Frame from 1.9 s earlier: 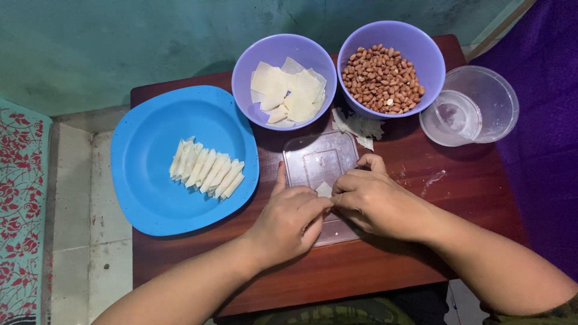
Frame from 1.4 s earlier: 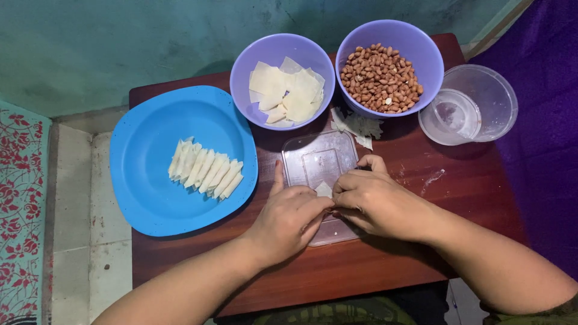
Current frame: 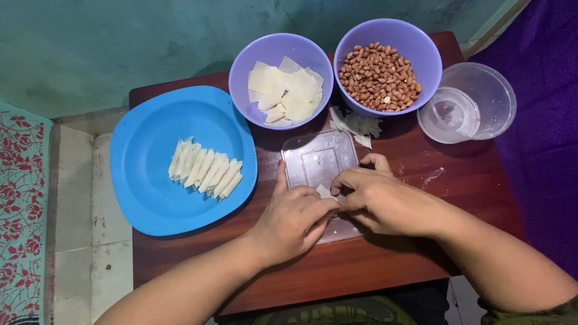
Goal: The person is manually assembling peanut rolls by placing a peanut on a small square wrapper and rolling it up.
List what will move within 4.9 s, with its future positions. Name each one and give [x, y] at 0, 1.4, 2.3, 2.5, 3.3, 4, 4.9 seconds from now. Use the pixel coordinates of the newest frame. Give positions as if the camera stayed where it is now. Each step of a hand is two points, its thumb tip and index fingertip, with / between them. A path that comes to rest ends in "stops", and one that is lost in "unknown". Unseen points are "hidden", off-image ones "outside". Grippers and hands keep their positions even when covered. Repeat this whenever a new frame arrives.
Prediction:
small white pastry wrapper roll: [326, 196] [327, 204] [322, 199] [322, 200] [323, 205] [324, 216] [317, 204]
left hand: [326, 213]/[335, 204] [325, 209]/[336, 192] [318, 221]/[323, 208] [319, 219]/[320, 211] [316, 214]/[321, 214] [317, 216]/[319, 211] [316, 215]/[312, 216]
right hand: [354, 217]/[341, 215] [336, 218]/[343, 213] [336, 213]/[331, 213] [339, 208]/[331, 208] [334, 221]/[332, 218] [337, 223]/[335, 218] [331, 216]/[330, 215]

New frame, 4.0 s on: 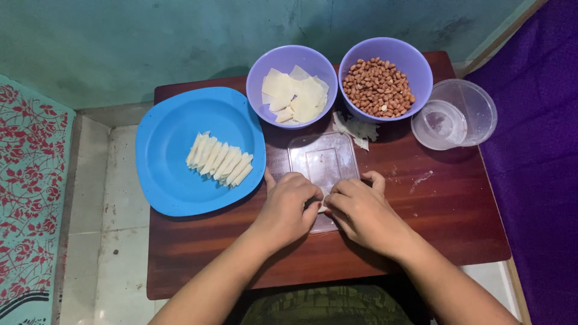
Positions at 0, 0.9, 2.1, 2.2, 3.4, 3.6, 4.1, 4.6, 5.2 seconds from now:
small white pastry wrapper roll: [323, 206] [318, 195] [315, 194] [316, 195] [321, 198] stops
right hand: [334, 212]/[332, 208] [329, 206]/[328, 204] [327, 205]/[321, 201] [326, 205]/[321, 201] [415, 146]/[404, 129] [344, 212]/[330, 188] [332, 222]/[322, 193] stops

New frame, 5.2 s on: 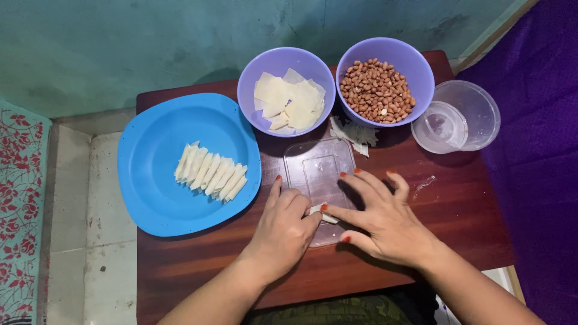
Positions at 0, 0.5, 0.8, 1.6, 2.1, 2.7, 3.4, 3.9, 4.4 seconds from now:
small white pastry wrapper roll: [322, 214] [325, 214] [326, 214] [318, 204] [318, 203] [321, 206] [328, 173] [329, 180] [333, 178]
left hand: [318, 220]/[319, 212] [318, 220]/[319, 213] [319, 219]/[319, 215] [317, 215]/[314, 216] [318, 218]/[317, 211] [319, 212]/[314, 207] [322, 184]/[322, 183] [325, 192]/[323, 197] [336, 200]/[322, 174]
right hand: [341, 237]/[326, 207] [345, 235]/[333, 211] [344, 227]/[337, 207] [331, 217]/[317, 195] [329, 220]/[318, 196] [355, 204]/[347, 177] [326, 203]/[320, 165] [325, 193]/[322, 185] [333, 184]/[329, 176]

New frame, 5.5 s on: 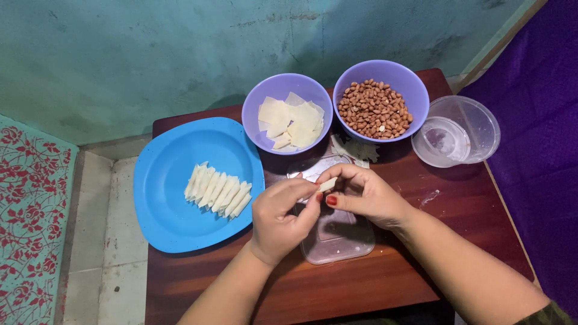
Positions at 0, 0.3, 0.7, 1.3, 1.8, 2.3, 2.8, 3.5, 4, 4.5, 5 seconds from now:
small white pastry wrapper roll: [324, 187] [317, 188] [322, 194] [326, 190] [327, 194] [325, 207] [327, 205] [327, 206] [326, 207] [327, 205] [326, 202]
left hand: [322, 192]/[320, 188] [314, 193]/[312, 187] [319, 197]/[320, 192] [323, 197]/[311, 172] [320, 201]/[316, 181] [325, 214]/[323, 209] [324, 205]/[322, 207] [324, 206]/[324, 205] [325, 208]/[324, 207] [326, 206]/[324, 207] [323, 203]/[323, 203]
right hand: [327, 202]/[318, 183] [326, 210]/[319, 181] [327, 203]/[322, 170] [324, 198]/[320, 163] [333, 200]/[315, 174] [332, 210]/[326, 202] [336, 207]/[334, 203] stops

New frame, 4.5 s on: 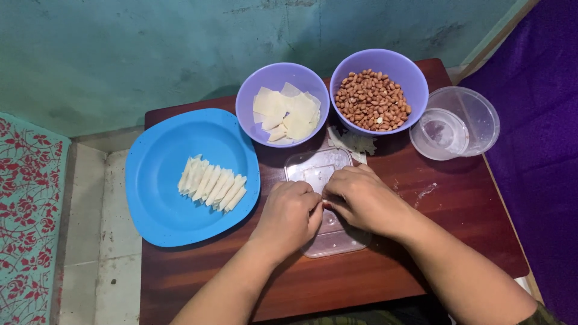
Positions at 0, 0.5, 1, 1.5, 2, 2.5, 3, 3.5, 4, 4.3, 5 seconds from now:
small white pastry wrapper roll: [324, 201] [323, 198] [323, 198] [321, 196] [321, 194] [321, 193] [320, 192] [323, 201] [339, 233] [339, 239] [336, 231]
left hand: [323, 202]/[321, 203] [320, 200]/[320, 199] [320, 199]/[320, 197] [318, 198]/[318, 195] [317, 196]/[316, 193] [317, 198]/[316, 194] [318, 195]/[316, 190] [319, 204]/[315, 200] [330, 235]/[325, 231] [334, 237]/[328, 233] [331, 231]/[329, 224]
right hand: [332, 205]/[330, 202] [333, 201]/[333, 200] [332, 200]/[331, 199] [330, 200]/[332, 198] [327, 198]/[331, 198] [331, 196]/[331, 195] [329, 197]/[328, 194] [332, 202]/[332, 200] [362, 241]/[355, 233] [347, 244]/[344, 241] [344, 231]/[344, 232]

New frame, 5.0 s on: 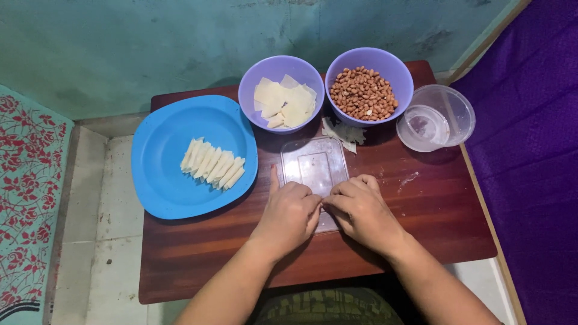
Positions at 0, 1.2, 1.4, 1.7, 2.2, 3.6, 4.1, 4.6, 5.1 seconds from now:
small white pastry wrapper roll: [322, 206] [321, 202] [320, 200] [320, 194] [319, 190] [320, 185] [322, 203] [316, 211] [298, 221]
left hand: [318, 206]/[316, 200] [317, 199]/[316, 195] [316, 198]/[315, 197] [317, 197]/[315, 192] [316, 192]/[314, 191] [316, 184]/[311, 185] [318, 206]/[316, 208] [308, 215]/[311, 200] [294, 225]/[299, 210]
right hand: [329, 206]/[329, 207] [328, 201]/[325, 200] [327, 199]/[324, 197] [324, 198]/[322, 194] [327, 194]/[325, 194] [325, 188]/[323, 185] [328, 203]/[319, 201] [318, 215]/[315, 210] [305, 223]/[300, 218]

